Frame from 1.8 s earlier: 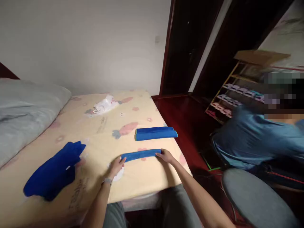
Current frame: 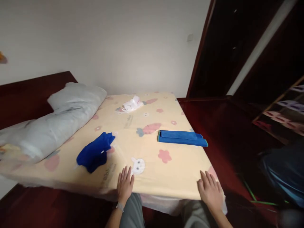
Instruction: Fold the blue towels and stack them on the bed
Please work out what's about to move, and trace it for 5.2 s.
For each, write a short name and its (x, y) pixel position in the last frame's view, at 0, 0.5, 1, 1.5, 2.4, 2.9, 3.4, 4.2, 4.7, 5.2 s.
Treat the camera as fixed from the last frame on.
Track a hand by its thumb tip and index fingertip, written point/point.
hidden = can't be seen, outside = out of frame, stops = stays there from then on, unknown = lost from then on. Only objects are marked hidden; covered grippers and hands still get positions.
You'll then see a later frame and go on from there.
royal blue towel: (96, 148) (96, 148) (119, 152) (147, 200) outside (164, 224) (154, 174) (159, 165) (157, 164) (157, 170)
left hand: (131, 177)/(131, 168) (98, 157)/(96, 153) (129, 167)/(132, 169) outside (93, 221)/(102, 218) (99, 178)/(98, 181) (122, 149)/(123, 152) (126, 148)/(121, 147) (109, 172)/(107, 172) (108, 190)/(108, 187)
right hand: (200, 181)/(201, 173) (199, 183)/(199, 171) (197, 180)/(196, 171) outside outside outside (192, 149)/(190, 148) (201, 155)/(206, 154) (217, 182)/(216, 185) (225, 195)/(222, 194)

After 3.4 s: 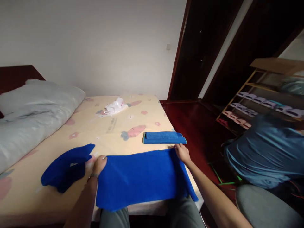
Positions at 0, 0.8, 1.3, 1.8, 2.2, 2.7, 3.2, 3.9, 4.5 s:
royal blue towel: (142, 178) (147, 167) (145, 167) (145, 173) (144, 173) (144, 173) (144, 173) (147, 172) (136, 175)
left hand: (106, 157)/(107, 160) (110, 155)/(104, 154) (90, 186)/(87, 186) (90, 207)/(90, 204) (162, 194)/(165, 180) (157, 194)/(165, 184) (162, 200)/(166, 191) (202, 191)/(201, 188) (131, 190)/(134, 194)
right hand: (175, 148)/(174, 147) (183, 152)/(187, 151) (197, 175)/(197, 178) (204, 186)/(202, 185) (178, 174)/(177, 164) (178, 174)/(179, 164) (197, 176)/(195, 174) (183, 150)/(184, 149) (140, 144)/(137, 144)

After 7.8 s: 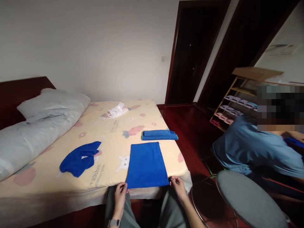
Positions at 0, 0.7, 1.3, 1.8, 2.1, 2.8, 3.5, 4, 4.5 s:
left hand: (127, 184)/(126, 183) (129, 187)/(129, 183) (130, 176)/(130, 175) (131, 177)/(131, 175) (131, 172)/(131, 172) (130, 174)/(128, 171) (134, 183)/(133, 171) (133, 180)/(136, 170) (130, 181)/(134, 174)

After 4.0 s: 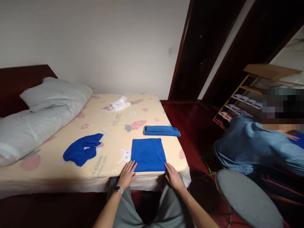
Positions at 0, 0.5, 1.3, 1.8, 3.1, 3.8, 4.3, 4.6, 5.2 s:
left hand: (134, 173)/(137, 164) (131, 174)/(135, 168) (129, 171)/(132, 168) (129, 163)/(131, 160) (144, 170)/(144, 160) (130, 169)/(135, 165) (131, 171)/(133, 166) (131, 161)/(131, 160) (139, 165)/(140, 157)
right hand: (168, 173)/(164, 164) (171, 172)/(164, 166) (169, 169)/(166, 166) (169, 162)/(167, 162) (152, 169)/(152, 160) (169, 167)/(162, 161) (169, 168)/(166, 164) (166, 159)/(165, 160) (159, 164)/(156, 156)

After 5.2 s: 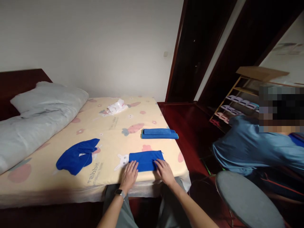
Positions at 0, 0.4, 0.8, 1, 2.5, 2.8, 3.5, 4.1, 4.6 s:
royal blue towel: (146, 161) (146, 161) (146, 161) (146, 159) (145, 154) (145, 154) (156, 130) stops
royal blue towel with white tag: (76, 156) (76, 156) (76, 156) (76, 156) (76, 156) (76, 156) (76, 156) (76, 156) (87, 155)
left hand: (137, 171)/(138, 162) (139, 173)/(140, 162) (129, 172)/(133, 164) (130, 168)/(131, 162) (126, 158)/(126, 158) (134, 152)/(132, 158) (144, 128)/(143, 129) unknown
right hand: (158, 169)/(154, 161) (159, 172)/(155, 162) (166, 167)/(161, 160) (165, 164)/(161, 160) (164, 151)/(163, 152) (159, 149)/(160, 154) (168, 127)/(170, 126) unknown

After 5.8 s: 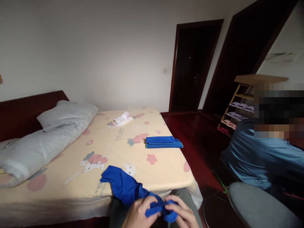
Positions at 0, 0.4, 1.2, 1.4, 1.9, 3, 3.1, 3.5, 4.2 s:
royal blue towel with white tag: (133, 191) (155, 198) (163, 183) (161, 189) (159, 209) (188, 195) (167, 192) (149, 180) (147, 177)
left hand: (154, 211)/(159, 204) (142, 187)/(144, 189) (125, 175)/(122, 174) (118, 172)/(118, 172) (160, 193)/(153, 178) (88, 190)/(91, 184) (90, 178)/(91, 174) (112, 155)/(112, 157) (113, 174)/(108, 173)

